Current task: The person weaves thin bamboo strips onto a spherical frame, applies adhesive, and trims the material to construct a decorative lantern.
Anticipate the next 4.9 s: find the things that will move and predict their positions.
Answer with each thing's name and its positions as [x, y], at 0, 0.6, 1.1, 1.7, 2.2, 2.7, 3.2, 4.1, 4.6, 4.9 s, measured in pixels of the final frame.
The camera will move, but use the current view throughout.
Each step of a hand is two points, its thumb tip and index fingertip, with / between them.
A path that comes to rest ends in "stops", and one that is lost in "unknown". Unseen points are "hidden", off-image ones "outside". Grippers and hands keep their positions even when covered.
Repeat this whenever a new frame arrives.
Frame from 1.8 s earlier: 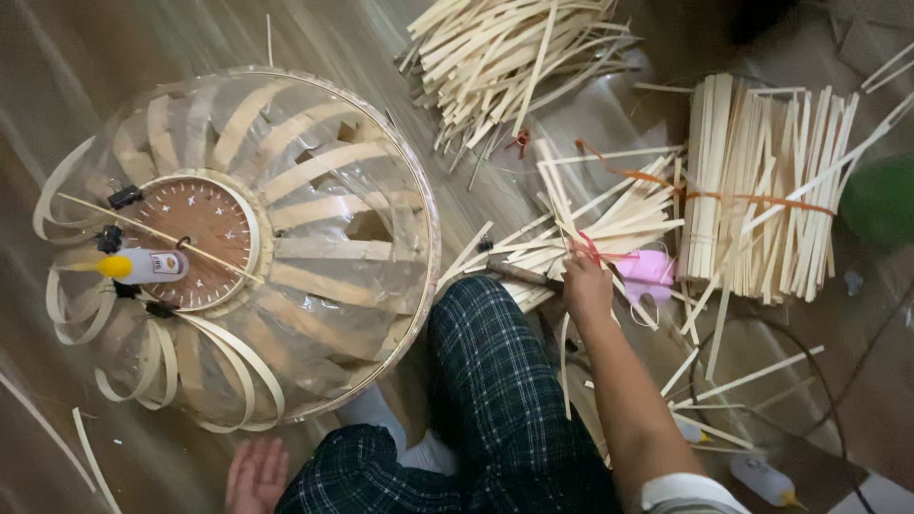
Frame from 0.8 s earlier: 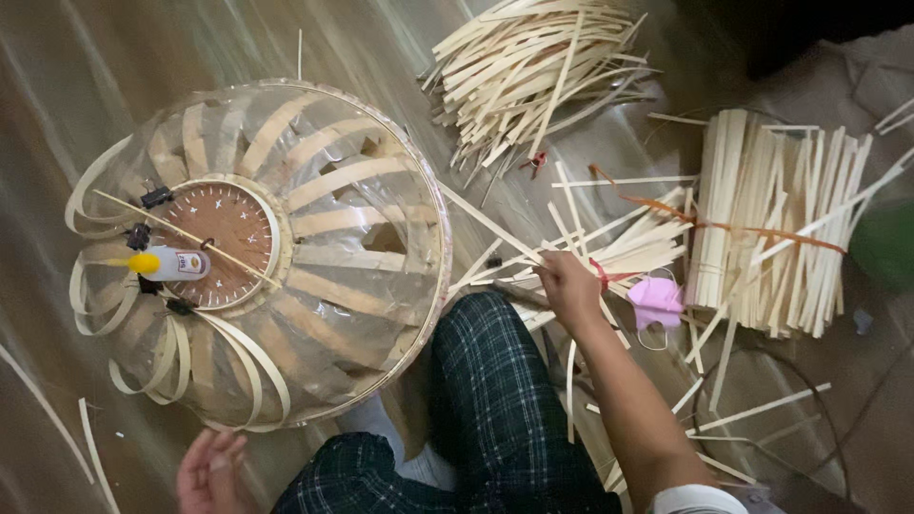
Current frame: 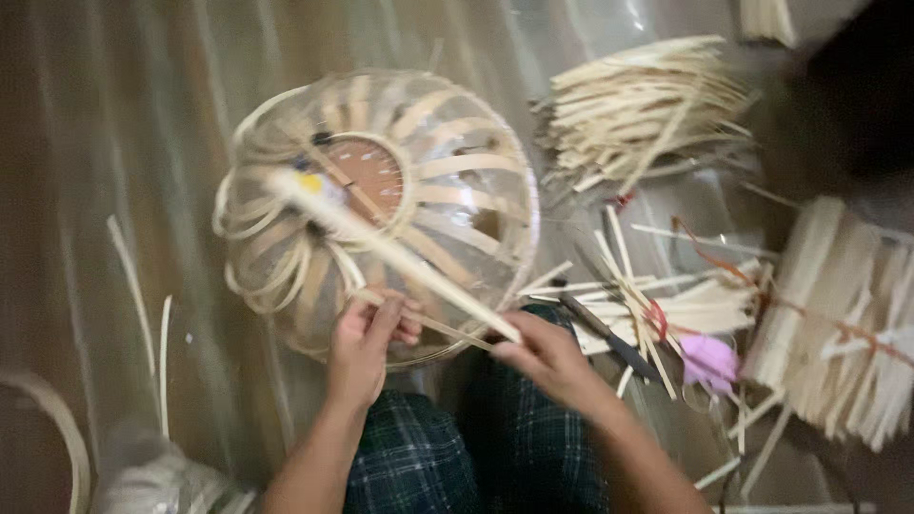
thin bamboo strip: [431, 323] [431, 320] [410, 297] [431, 336] [424, 289] [405, 287] [394, 286] [424, 285] [421, 285] [421, 292]
thin bamboo strip: [400, 257] [443, 352] [428, 336] [468, 338] [444, 275] [410, 267] [413, 270] [435, 243] [473, 268] [456, 296]
left hand: [395, 307]/[403, 307] [376, 294]/[384, 290] [381, 297]/[388, 287] [389, 300]/[390, 292] [369, 304]/[353, 267] [411, 299]/[386, 258] [410, 301]/[381, 255] [406, 298]/[378, 260] stops
right hand: [496, 347]/[490, 327] [510, 364]/[493, 365] [463, 346]/[454, 348] [467, 350]/[454, 351] [481, 330]/[468, 308] [462, 293]/[447, 274] [460, 296]/[446, 278] [491, 251]/[478, 243] [513, 308]/[503, 297] [497, 323]/[489, 313]

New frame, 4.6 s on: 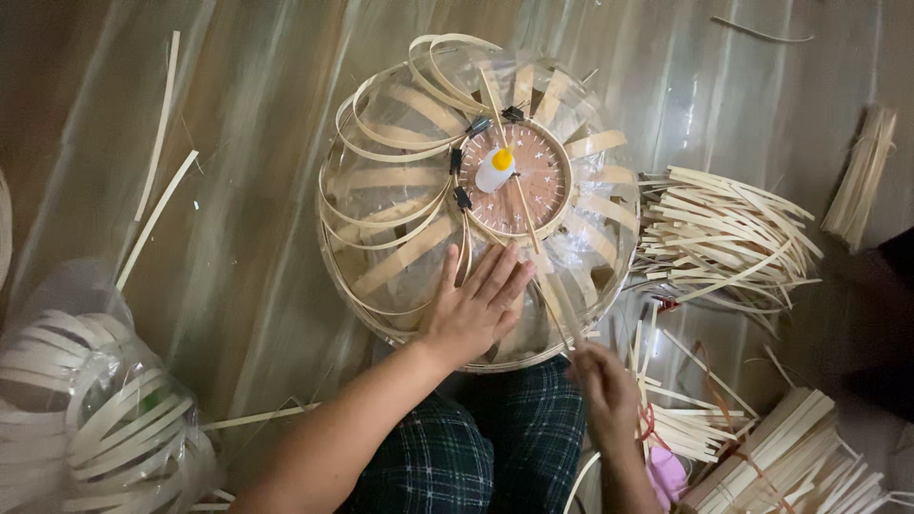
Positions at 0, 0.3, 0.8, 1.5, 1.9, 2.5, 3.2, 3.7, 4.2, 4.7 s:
thin bamboo strip: [547, 307] [544, 314] [547, 308] [545, 302] [543, 302] [519, 339] [517, 288] [532, 289] [549, 306] [553, 309]
thin bamboo strip: [563, 307] [541, 325] [554, 275] [543, 267] [562, 296] [504, 319] [552, 289] [569, 271] [558, 270] [546, 268]
left hand: [515, 307]/[528, 264] [514, 305]/[529, 264] [515, 307]/[528, 266] [515, 306]/[526, 261] [516, 306]/[527, 261] [520, 331]/[522, 313] [499, 296]/[504, 261] [513, 311]/[525, 261] stops
right hand: [584, 363]/[579, 348] [570, 370]/[566, 358] [597, 306]/[592, 291] [583, 295]/[574, 275] [592, 347]/[590, 335] [558, 387]/[552, 370] [554, 367]/[556, 350] [567, 350]/[570, 332] [636, 348]/[634, 333] [599, 315]/[596, 306]

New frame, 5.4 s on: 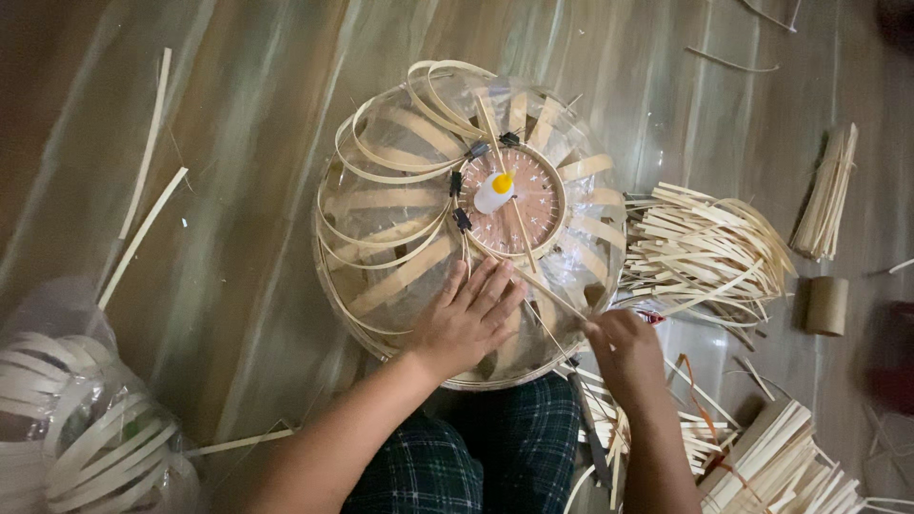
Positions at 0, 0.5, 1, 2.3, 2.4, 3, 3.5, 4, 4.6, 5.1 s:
glue bottle with yellow cap: [494, 193] [501, 195] [539, 295] [521, 300] [520, 300] [534, 302] [593, 229] [555, 190] stops
thin bamboo strip: [544, 326] hidden hidden hidden hidden hidden [552, 331] [564, 349] [586, 372] [561, 350]
thin bamboo strip: [548, 294] hidden hidden hidden hidden hidden [563, 297] [579, 315] [609, 329] [615, 342]
black binder clip: [573, 363] hidden hidden hidden hidden hidden hidden hidden [589, 367] [727, 384]
right hand: [585, 323]/[588, 308] [493, 213]/[512, 187] [529, 319]/[552, 284] [509, 310]/[530, 284] [513, 312]/[535, 285] [523, 315]/[547, 290] [570, 244]/[584, 220] [597, 238]/[624, 203] [586, 368]/[594, 359] [731, 390]/[740, 388]

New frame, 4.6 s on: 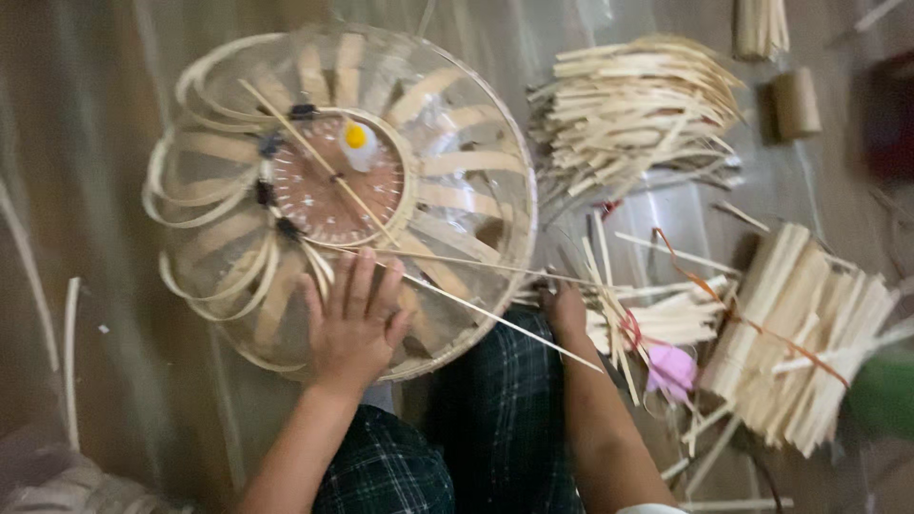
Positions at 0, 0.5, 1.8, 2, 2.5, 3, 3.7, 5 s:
round bamboo lantern frame: [350, 203] [350, 203] [350, 203] [350, 203] [350, 203] [350, 203] [365, 200] [381, 191]
thin bamboo strip: [493, 317] [448, 310] hidden hidden hidden [450, 353] [453, 290] [446, 291]
thin bamboo strip: [493, 266] [510, 271] hidden hidden hidden [519, 271] [518, 257] [518, 257]
black binder clip: [550, 287] [662, 256] [327, 240] [327, 244] [338, 230] stops
left hand: [407, 310]/[395, 264] [396, 313]/[382, 269] [398, 315]/[385, 271] [398, 314]/[385, 269] [401, 314]/[384, 267] [398, 306]/[372, 266] [297, 359]/[280, 350] [333, 349]/[322, 339]
right hand: [544, 291]/[550, 278] [664, 263]/[672, 257] [319, 242]/[317, 238] [318, 248]/[315, 242] [337, 271]/[328, 225] [505, 483]/[489, 451] [355, 427]/[339, 415] [355, 382]/[347, 373]

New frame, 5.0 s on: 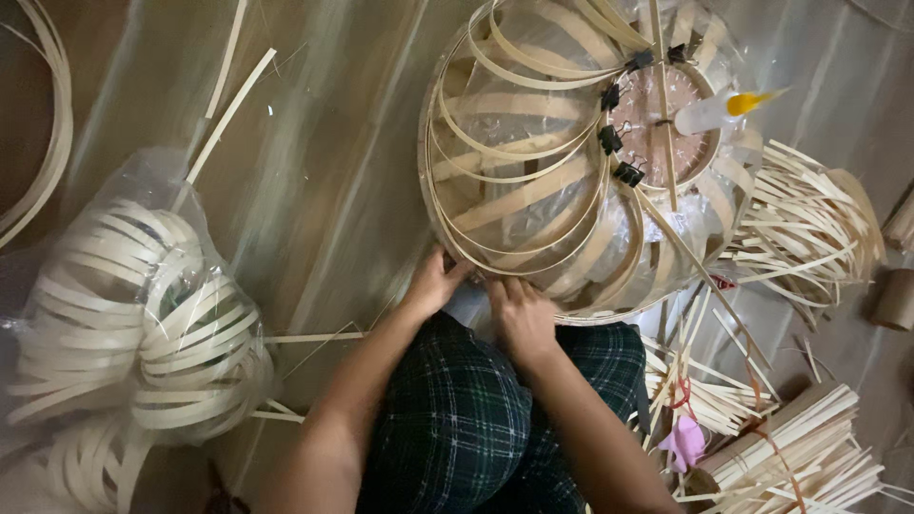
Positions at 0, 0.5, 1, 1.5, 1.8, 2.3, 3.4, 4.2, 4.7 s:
round bamboo lantern frame: [588, 154] [587, 146] [591, 151] [575, 133] [583, 143] [573, 142] [587, 150] [591, 142] [593, 140]
thin bamboo strip: [621, 271] [626, 273] [660, 286] [681, 278] [706, 283] [667, 271] [673, 274] [679, 282] [732, 277]
thin bamboo strip: [707, 278] [707, 278] [707, 278] [707, 278] [678, 308] [696, 288] [641, 278] [665, 286] [738, 274]
left hand: [471, 260]/[458, 247] [470, 260]/[457, 246] [470, 252]/[457, 242] [456, 249]/[449, 233] [466, 267]/[452, 244] [470, 280]/[457, 252] [474, 279]/[464, 257] [470, 278]/[462, 249] [456, 268]/[453, 250]
right hand: [498, 299]/[497, 288] [494, 298]/[491, 287] [503, 309]/[494, 276] [665, 295]/[682, 282] [702, 440]/[715, 395] [569, 352]/[570, 334] [515, 314]/[511, 287] [523, 324]/[515, 291] [544, 337]/[539, 299]

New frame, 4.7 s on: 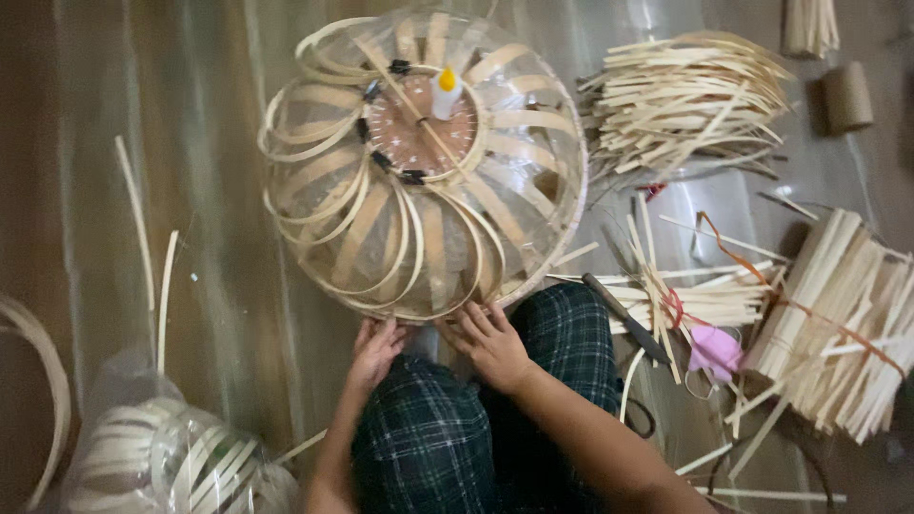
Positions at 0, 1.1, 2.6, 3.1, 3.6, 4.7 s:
round bamboo lantern frame: [426, 166] [442, 174] stops
pair of thin bamboo strips: hidden hidden hidden [608, 304] [657, 308] [503, 287]
left hand: [392, 322]/[387, 307] [283, 293]/[300, 279] [354, 319]/[352, 321] unknown
right hand: [463, 348]/[436, 319] [512, 340]/[508, 320] [603, 283]/[619, 275] [627, 307]/[626, 296] [624, 311]/[612, 280] [578, 324]/[566, 302]

